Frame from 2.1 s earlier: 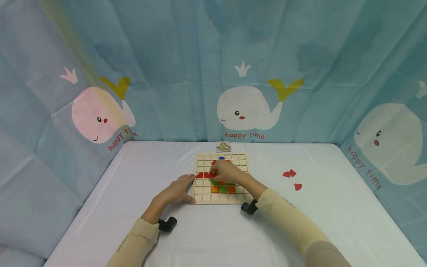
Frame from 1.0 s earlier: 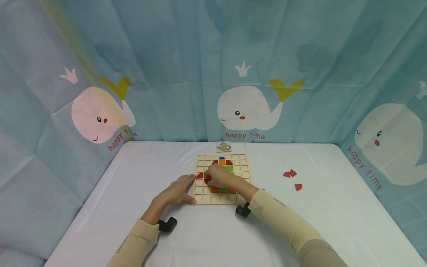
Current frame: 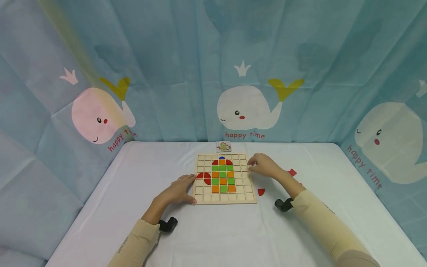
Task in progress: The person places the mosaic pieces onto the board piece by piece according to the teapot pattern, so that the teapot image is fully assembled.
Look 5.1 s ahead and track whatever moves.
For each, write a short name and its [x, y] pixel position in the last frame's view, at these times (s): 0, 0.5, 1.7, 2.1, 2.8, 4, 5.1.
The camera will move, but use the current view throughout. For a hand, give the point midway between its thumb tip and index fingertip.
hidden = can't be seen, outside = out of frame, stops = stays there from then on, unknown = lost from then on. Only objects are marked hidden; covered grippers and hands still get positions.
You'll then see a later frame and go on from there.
red quarter-circle mosaic piece: [293, 172] hidden [294, 173] [294, 173] [293, 173] [269, 164] [243, 164]
right hand: [245, 168] [267, 170] [293, 177] [292, 178] [290, 176] [265, 166] [239, 166]

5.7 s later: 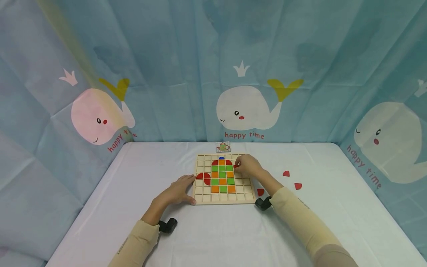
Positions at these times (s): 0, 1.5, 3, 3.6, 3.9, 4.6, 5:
red quarter-circle mosaic piece: [286, 174] hidden [286, 174] [285, 173] [280, 172] [262, 167] [251, 169]
right hand: [231, 169] [262, 167] [284, 178] [282, 176] [278, 174] [258, 171] [246, 173]

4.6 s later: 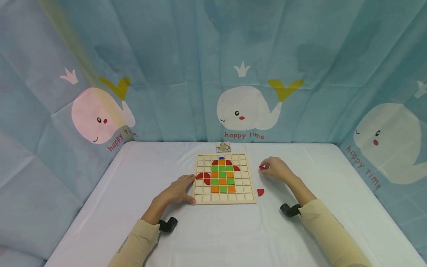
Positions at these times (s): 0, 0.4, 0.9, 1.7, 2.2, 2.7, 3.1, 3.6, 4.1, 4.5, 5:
red quarter-circle mosaic piece: [262, 168] [251, 169] [244, 173] stops
red quarter-circle mosaic piece: [297, 187] [297, 187] [297, 187] [297, 187] [297, 187] [297, 187] [299, 186] [300, 186] [299, 186] [297, 185] [290, 181]
right hand: [258, 171] [246, 173] [239, 175] [244, 174] [264, 175] [286, 184] [294, 190] [296, 190] [296, 190] [294, 189] [285, 184]

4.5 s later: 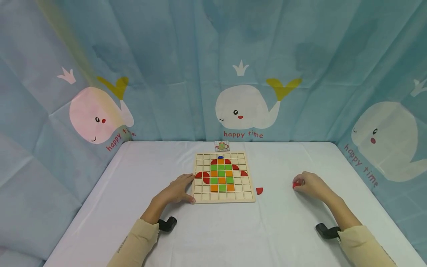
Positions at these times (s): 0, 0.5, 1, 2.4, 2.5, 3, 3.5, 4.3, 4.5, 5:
red quarter-circle mosaic piece: [296, 184] [288, 180] [279, 176] [251, 178] [250, 178] [245, 179] stops
right hand: [292, 188] [284, 183] [274, 179] [245, 181] [243, 182] [239, 183] [240, 182] [254, 192] stops

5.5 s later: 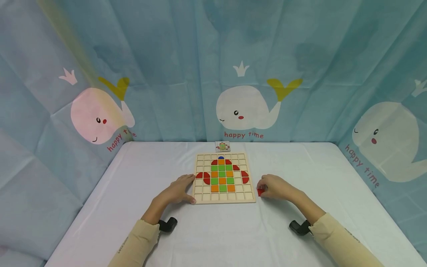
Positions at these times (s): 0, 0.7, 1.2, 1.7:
red quarter-circle mosaic piece: [261, 191] [251, 186] [241, 186] hidden
right hand: [256, 196] [245, 190] [236, 190] unknown

